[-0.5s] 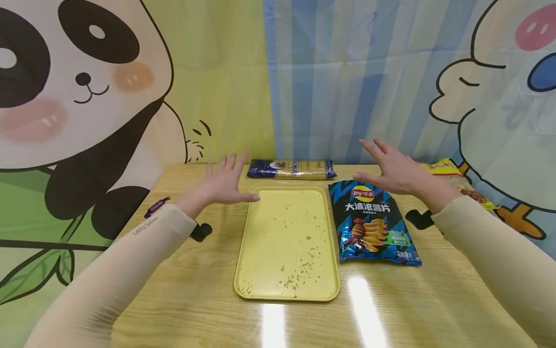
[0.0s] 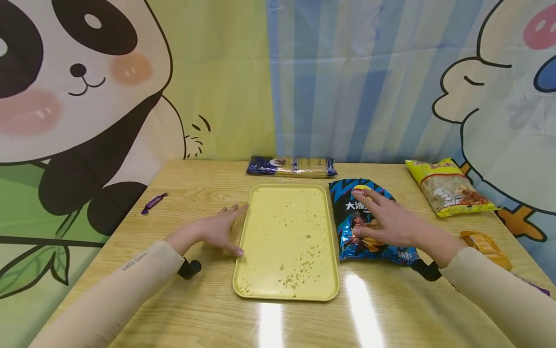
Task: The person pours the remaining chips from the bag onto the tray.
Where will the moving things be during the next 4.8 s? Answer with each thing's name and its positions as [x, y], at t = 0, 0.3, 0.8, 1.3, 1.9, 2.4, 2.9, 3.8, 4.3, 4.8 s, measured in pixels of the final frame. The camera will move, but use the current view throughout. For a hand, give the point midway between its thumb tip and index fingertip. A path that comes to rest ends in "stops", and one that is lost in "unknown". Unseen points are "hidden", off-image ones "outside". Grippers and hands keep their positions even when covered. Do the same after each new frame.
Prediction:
blue Lay's chip bag: [368, 220] [368, 220] [367, 220] [367, 217] [297, 210] [290, 207] [289, 215] [303, 218] [306, 228] [306, 221]
right hand: [352, 211] [346, 234] [337, 243] [355, 235] [304, 233] [292, 227] [296, 221] [316, 202] [321, 203] [319, 195]

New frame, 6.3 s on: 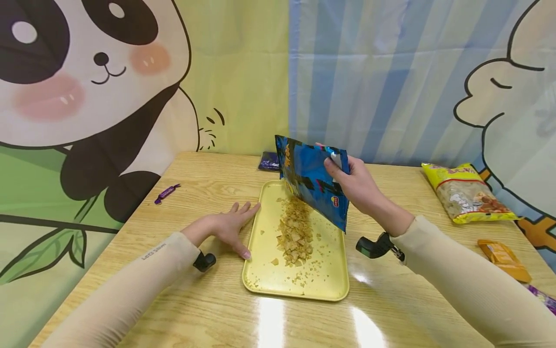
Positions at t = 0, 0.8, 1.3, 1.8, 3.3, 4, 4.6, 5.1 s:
blue Lay's chip bag: [314, 179] [316, 184] [316, 199] [313, 223] [316, 187] [312, 168] [296, 194] [320, 217]
right hand: [320, 166] [333, 170] [338, 186] [338, 208] [329, 165] [317, 142] [312, 170] [325, 191]

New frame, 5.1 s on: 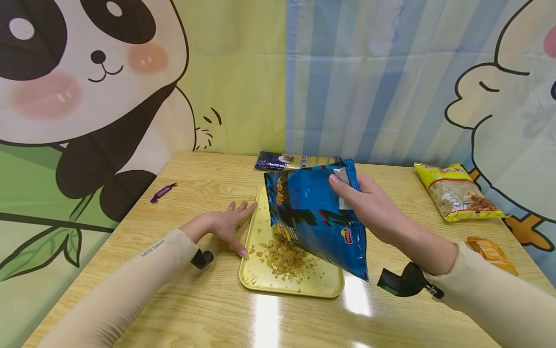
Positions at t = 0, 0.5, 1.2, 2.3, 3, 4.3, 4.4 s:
blue Lay's chip bag: [316, 215] [335, 222] [331, 183] [302, 185] [321, 225] [331, 174] [321, 172]
right hand: [321, 189] [341, 191] [342, 160] [314, 151] [320, 191] [345, 155] [339, 154]

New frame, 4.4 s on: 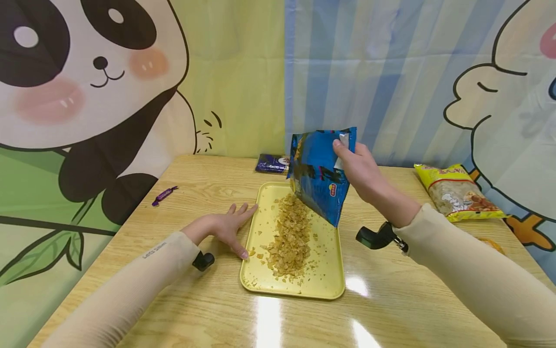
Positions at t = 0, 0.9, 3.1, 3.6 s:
blue Lay's chip bag: [320, 173] [321, 221] hidden [387, 218]
right hand: [337, 155] [329, 182] unknown

